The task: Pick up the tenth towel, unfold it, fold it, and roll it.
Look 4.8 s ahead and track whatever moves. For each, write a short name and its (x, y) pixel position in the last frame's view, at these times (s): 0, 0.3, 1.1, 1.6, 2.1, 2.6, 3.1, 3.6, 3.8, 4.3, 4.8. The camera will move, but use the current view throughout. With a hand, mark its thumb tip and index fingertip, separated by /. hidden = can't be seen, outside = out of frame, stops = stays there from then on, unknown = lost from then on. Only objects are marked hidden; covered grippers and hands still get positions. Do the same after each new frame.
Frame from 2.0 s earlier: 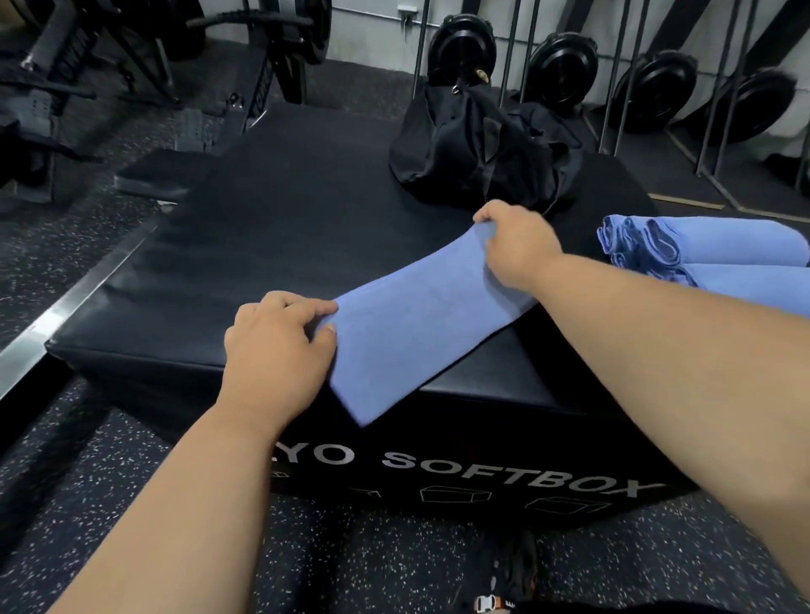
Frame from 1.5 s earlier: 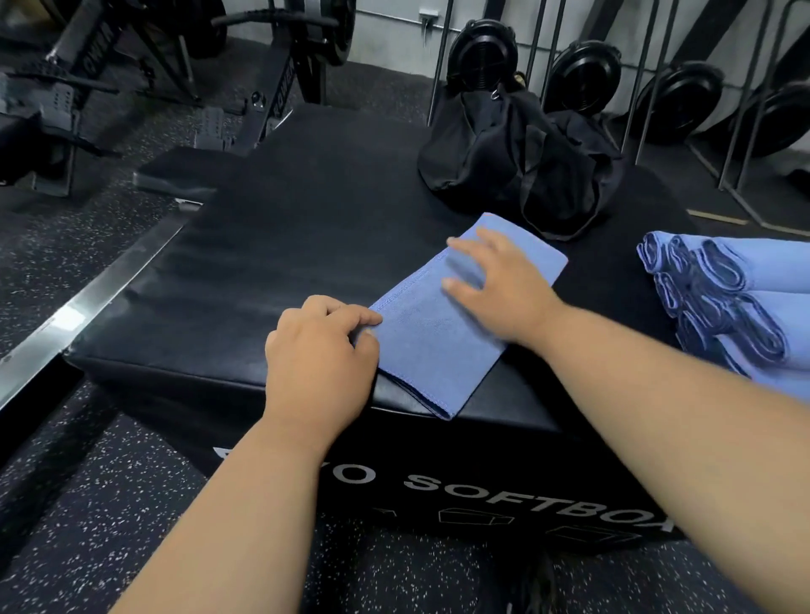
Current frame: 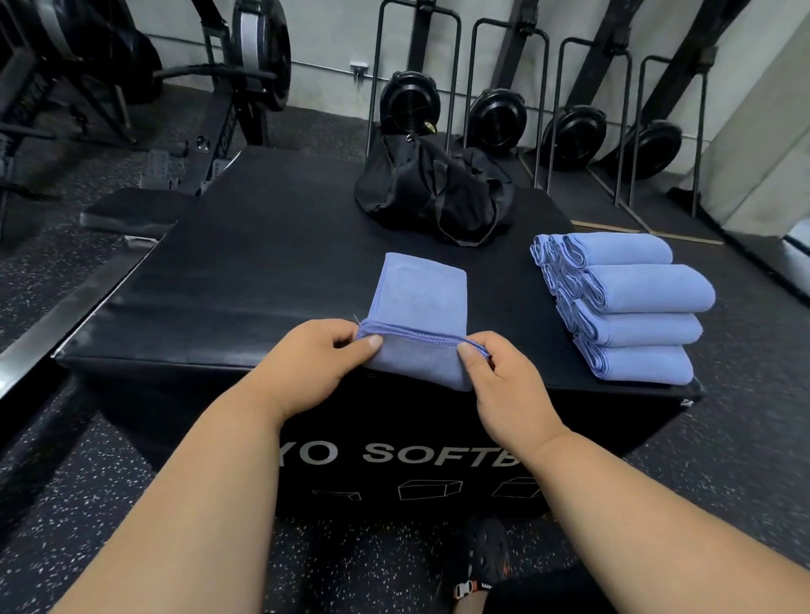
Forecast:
left hand: (377, 337)/(360, 362) (375, 323)/(355, 347) (375, 326)/(355, 348) (372, 327)/(355, 334) (384, 336)/(393, 326) (369, 334)/(375, 323) (384, 331)/(384, 323) (402, 358)/(411, 337) (418, 388)/(410, 335) (380, 367)/(397, 331) (396, 417)/(417, 359)
right hand: (466, 345)/(457, 356) (457, 337)/(453, 347) (453, 338)/(458, 350) (452, 340)/(456, 340) (453, 343)/(456, 336) (458, 352)/(461, 344) (454, 354)/(459, 342) (446, 367)/(443, 341) (434, 412)/(433, 354) (456, 385)/(442, 343) (428, 423)/(434, 352)

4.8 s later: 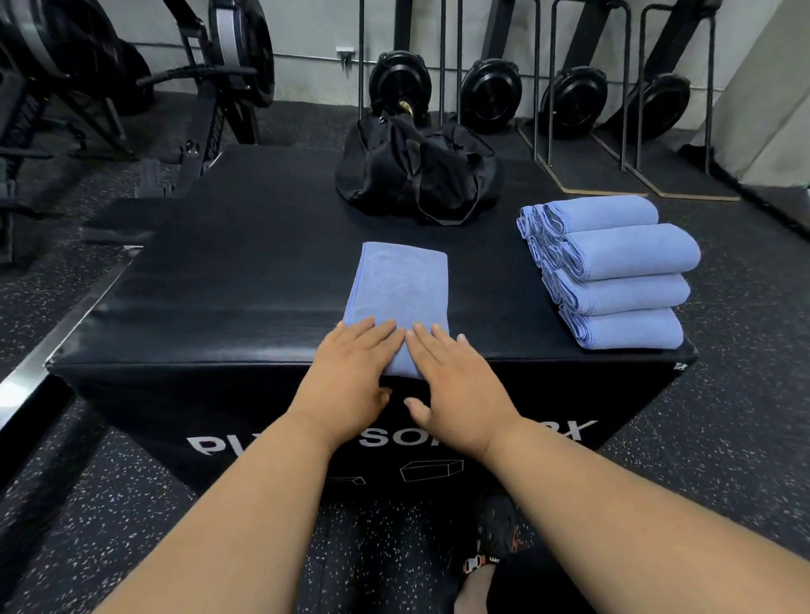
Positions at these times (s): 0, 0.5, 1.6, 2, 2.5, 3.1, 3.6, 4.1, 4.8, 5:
light blue towel: (399, 304) (398, 310) (396, 312) (392, 312) (393, 310) (395, 320) stops
left hand: (378, 401)/(396, 343) (352, 359)/(370, 321) (357, 311)/(351, 307) (352, 306)/(330, 291) (394, 359)/(386, 303) (358, 314)/(348, 325) (347, 298)/(339, 295) (379, 316)/(375, 294) (375, 317)/(367, 294) (353, 314)/(344, 301)
right hand: (409, 405)/(412, 334) (441, 378)/(439, 330) (437, 315)/(439, 294) (427, 302)/(433, 292) (414, 351)/(410, 315) (433, 311)/(431, 291) (424, 298)/(418, 283) (413, 313)/(410, 292) (415, 311)/(407, 292) (423, 305)/(415, 294)

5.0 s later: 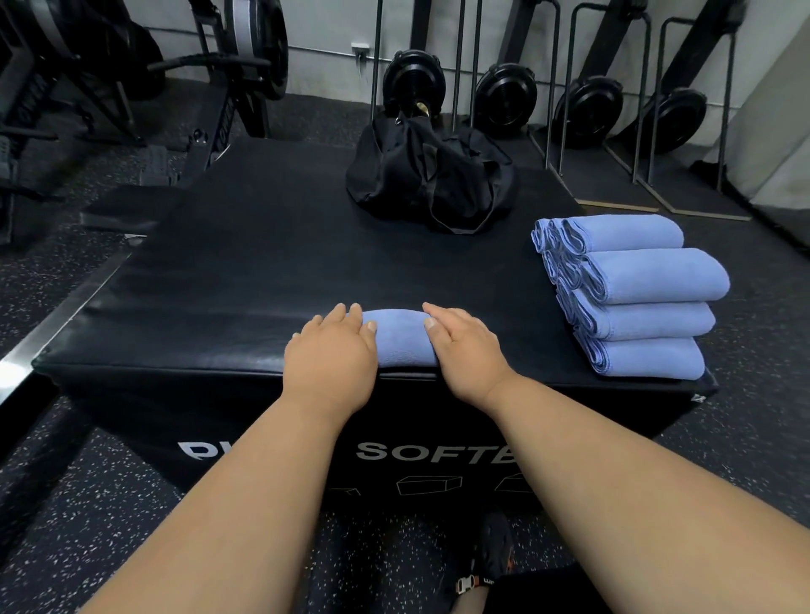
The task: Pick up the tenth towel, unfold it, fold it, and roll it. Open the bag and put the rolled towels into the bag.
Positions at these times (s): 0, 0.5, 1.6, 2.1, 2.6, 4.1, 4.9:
light blue towel: (400, 338) (399, 339) (526, 351) (668, 187) (659, 228) (661, 235) (661, 235)
black duffel bag with tan lining: (432, 172) (432, 172) (432, 172) (432, 172) (432, 172) (463, 176) (499, 235)
left hand: (360, 326)/(351, 310) (350, 327)/(331, 338) (476, 327)/(480, 300) (596, 180)/(601, 164) (615, 215)/(603, 217) (468, 249)/(455, 231) (429, 371)/(416, 347)
right hand: (433, 320)/(425, 306) (424, 326)/(454, 353) (576, 347)/(590, 333) (608, 369)/(601, 374) (620, 374)/(612, 378) (578, 349)/(570, 319) (567, 365)/(559, 327)

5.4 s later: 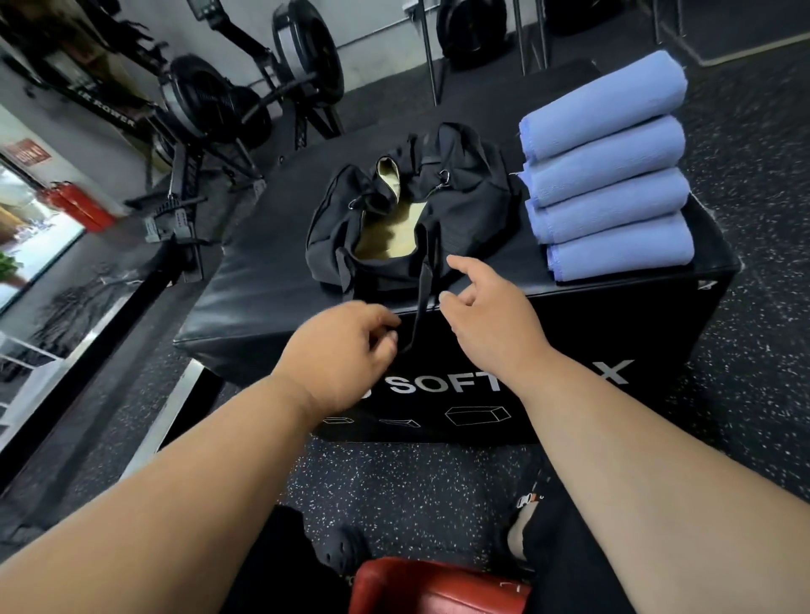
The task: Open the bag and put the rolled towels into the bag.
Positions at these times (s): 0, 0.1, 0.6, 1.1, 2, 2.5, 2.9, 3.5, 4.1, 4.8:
black duffel bag with tan lining: (410, 210) (409, 210) (407, 208) (349, 243) (333, 250) (347, 256) (334, 264) (344, 262) (340, 258) (359, 263)
left hand: (393, 331)/(397, 316) (380, 301)/(384, 286) (370, 243)/(353, 250) (291, 267)/(269, 230) (302, 245)/(285, 187) (287, 247)/(256, 175) (304, 295)/(279, 249) (304, 281)/(267, 274) (270, 283)/(273, 249) (287, 269)/(298, 254)
right hand: (449, 290)/(448, 252) (442, 291)/(442, 251) (428, 272)/(435, 239) (432, 249)/(459, 209) (387, 259)/(417, 270) (371, 296)/(400, 314) (417, 241)/(442, 207) (411, 266)/(441, 225) (420, 255)/(423, 227) (439, 264)/(453, 268)

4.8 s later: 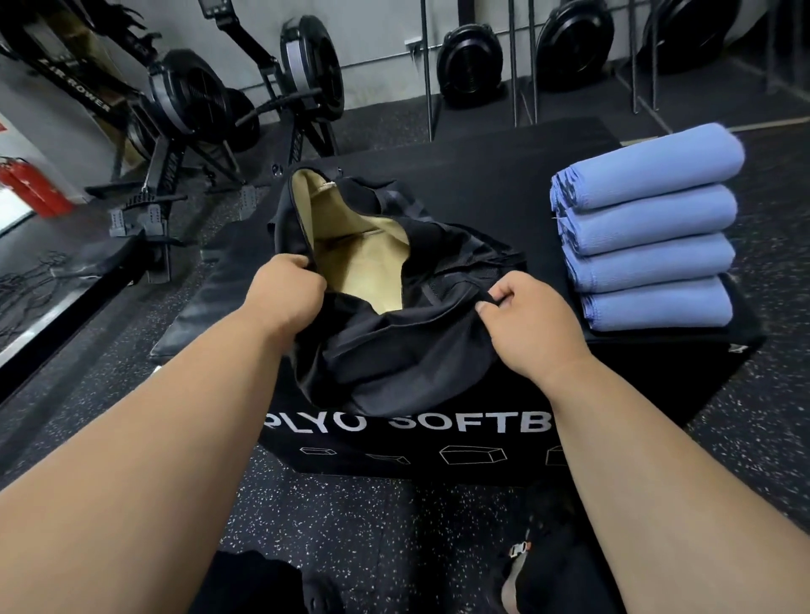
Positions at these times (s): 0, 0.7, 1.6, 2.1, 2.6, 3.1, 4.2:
black duffel bag with tan lining: (395, 291) (414, 283) (410, 284) (409, 284) (405, 287) (400, 274) (394, 274)
left hand: (311, 289)/(321, 274) (381, 286)/(363, 280) (343, 290)/(355, 267) (336, 304)/(336, 304) (338, 301)/(346, 299) (314, 243)/(301, 279) (296, 271)/(311, 261)
right hand: (480, 302)/(494, 307) (458, 322)/(473, 318) (451, 341)/(466, 335) (451, 342)/(469, 336) (452, 342)/(467, 335) (447, 337)/(459, 331) (588, 227)/(593, 198)

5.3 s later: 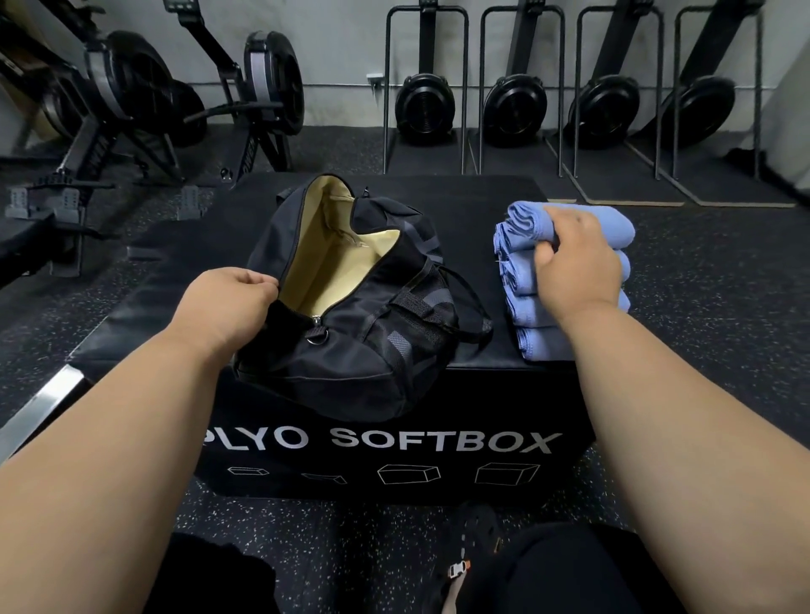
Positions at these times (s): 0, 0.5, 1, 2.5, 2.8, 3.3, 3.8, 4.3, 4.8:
light blue towel: (572, 224) (425, 229) (371, 292) (307, 274) (304, 282) (295, 278) (298, 275) (322, 275) (327, 288)
black duffel bag with tan lining: (354, 297) (346, 298) (332, 299) (314, 300) stops
left hand: (267, 285)/(281, 287) (269, 292)/(272, 291) (253, 302)/(258, 292) (237, 297)/(241, 298) (241, 290)/(244, 292) (233, 280)/(238, 281) (229, 282)/(233, 284) stops
right hand: (548, 241)/(545, 220) (426, 256)/(419, 229) (376, 316)/(362, 299) (320, 273)/(309, 247) (302, 274)/(304, 265) (278, 297)/(292, 284) (282, 304)/(290, 289) (336, 280)/(323, 261) (326, 285)/(344, 284)

